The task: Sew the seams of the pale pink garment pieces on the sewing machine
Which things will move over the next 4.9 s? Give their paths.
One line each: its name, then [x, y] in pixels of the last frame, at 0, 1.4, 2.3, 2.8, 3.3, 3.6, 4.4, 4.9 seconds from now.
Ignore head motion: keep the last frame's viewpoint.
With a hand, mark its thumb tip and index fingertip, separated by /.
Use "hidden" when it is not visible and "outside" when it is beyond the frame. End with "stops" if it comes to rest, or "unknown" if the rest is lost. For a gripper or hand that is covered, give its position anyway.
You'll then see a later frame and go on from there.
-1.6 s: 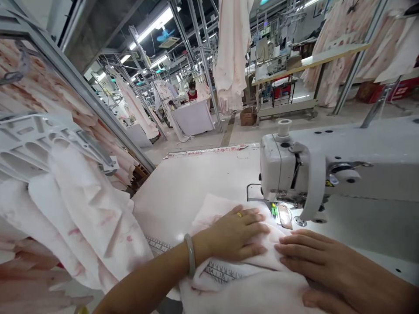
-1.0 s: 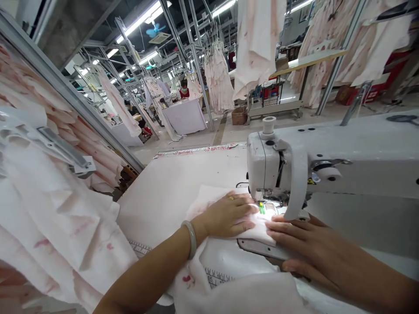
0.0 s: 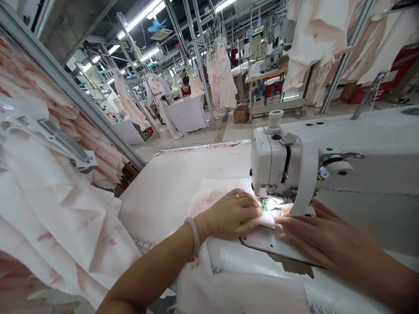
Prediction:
small pale pink ruffled garment piece: [213, 222] [215, 215] [209, 238] [214, 255] [229, 252] [229, 254] [229, 260] [226, 251]
left hand: [261, 224]/[261, 221] [253, 216]/[261, 214] [229, 192]/[241, 191] [256, 256]/[238, 239] [277, 245]/[268, 234] [270, 223]/[252, 228] [258, 240]/[263, 229] [259, 232]/[265, 218]

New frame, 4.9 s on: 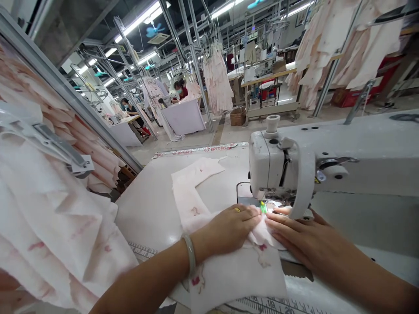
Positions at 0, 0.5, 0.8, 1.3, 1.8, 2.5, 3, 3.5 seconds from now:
small pale pink ruffled garment piece: [226, 255] [225, 255] [226, 254] [227, 245] [226, 235] [222, 224] [224, 250] [241, 275]
left hand: [258, 235]/[264, 221] [259, 235]/[263, 222] [257, 233]/[264, 234] [256, 224]/[263, 225] [249, 214]/[260, 214] [227, 190]/[229, 184] outside [257, 252]/[254, 230]
right hand: [282, 232]/[266, 229] [289, 236]/[265, 234] [291, 233]/[261, 229] [287, 234]/[265, 226] [278, 237]/[269, 225] [281, 226]/[273, 217] [273, 303]/[244, 259] [279, 267]/[256, 241]

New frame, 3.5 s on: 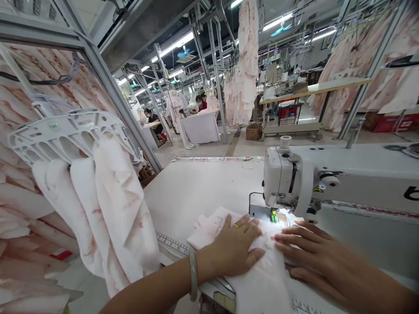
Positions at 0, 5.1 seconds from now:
large pale pink gathered garment panel: [124, 209] [192, 219]
left hand: [266, 255]/[264, 237] [258, 228]/[251, 235]

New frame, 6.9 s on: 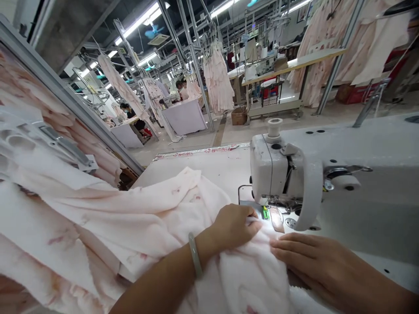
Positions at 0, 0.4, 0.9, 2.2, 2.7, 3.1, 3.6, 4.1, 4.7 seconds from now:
large pale pink gathered garment panel: [177, 218] [178, 221] [179, 224] [177, 223] [179, 224] [176, 228] [177, 226] [181, 219] [176, 216]
left hand: [258, 224]/[256, 226] [257, 226]/[258, 224] [257, 224]/[257, 227] [257, 213]/[254, 217] [267, 253]/[266, 228] [267, 258]/[272, 257] [272, 256]/[274, 251] [272, 278]/[270, 239] [264, 236]/[262, 222]
right hand: [287, 259]/[270, 255] [289, 251]/[271, 243] [284, 250]/[263, 236] [285, 242]/[264, 230] [297, 294]/[295, 281] unknown

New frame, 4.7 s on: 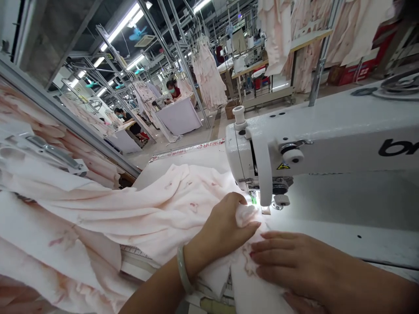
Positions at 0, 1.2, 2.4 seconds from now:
small pale pink ruffled garment piece: [252, 288] [254, 276] [258, 280]
left hand: [251, 219]/[248, 207] [247, 224]/[257, 222] [250, 212]/[238, 226]
right hand: [283, 278]/[256, 276] [279, 251]/[259, 253] [273, 251]/[261, 260]

